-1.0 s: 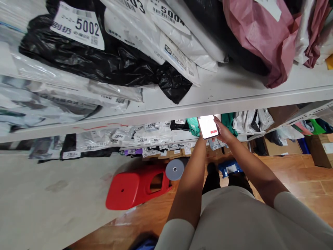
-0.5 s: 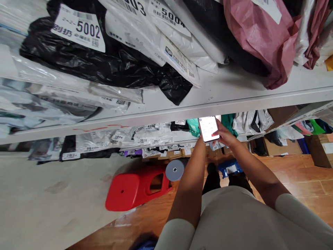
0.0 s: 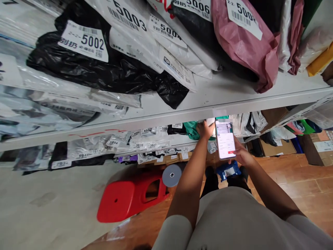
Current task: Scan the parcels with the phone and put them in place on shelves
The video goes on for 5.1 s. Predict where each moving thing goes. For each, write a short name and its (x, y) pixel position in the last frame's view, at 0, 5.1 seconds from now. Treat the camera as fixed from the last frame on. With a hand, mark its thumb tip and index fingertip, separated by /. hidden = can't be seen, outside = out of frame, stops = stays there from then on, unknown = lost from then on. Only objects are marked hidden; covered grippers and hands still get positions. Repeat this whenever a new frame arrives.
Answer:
smartphone: (226, 140) (233, 138)
right hand: (231, 153)/(225, 134) (239, 142)/(230, 134)

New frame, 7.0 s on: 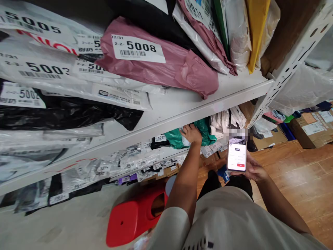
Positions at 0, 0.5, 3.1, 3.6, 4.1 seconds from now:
smartphone: (237, 153) (238, 155) (221, 137) (234, 141) (247, 142)
dark green plastic parcel: (204, 131) (200, 132) hidden (196, 135) (196, 133)
left hand: (195, 127)/(194, 126) (210, 127)/(210, 122) unknown
right hand: (248, 169)/(238, 148) (248, 169)/(239, 151) (231, 147)/(217, 132) (239, 152)/(234, 134) (251, 152)/(247, 134)

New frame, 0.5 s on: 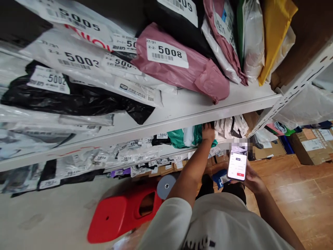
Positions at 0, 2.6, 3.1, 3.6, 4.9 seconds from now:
smartphone: (238, 162) (223, 142) (236, 148) (248, 150) (251, 153)
dark green plastic parcel: (202, 135) hidden (199, 135) (201, 133) (195, 133)
right hand: (246, 177)/(239, 158) (232, 153)/(219, 136) (239, 159)/(235, 141) (251, 161)/(248, 142) (257, 164)/(251, 144)

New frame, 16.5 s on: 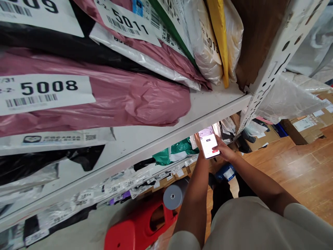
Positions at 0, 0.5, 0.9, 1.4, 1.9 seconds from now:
smartphone: (209, 142) (209, 142) (215, 145) (229, 145) (235, 146)
right hand: (213, 150)/(209, 137) (213, 152)/(208, 136) (219, 160)/(215, 139) (230, 156)/(229, 140) (238, 162)/(236, 140)

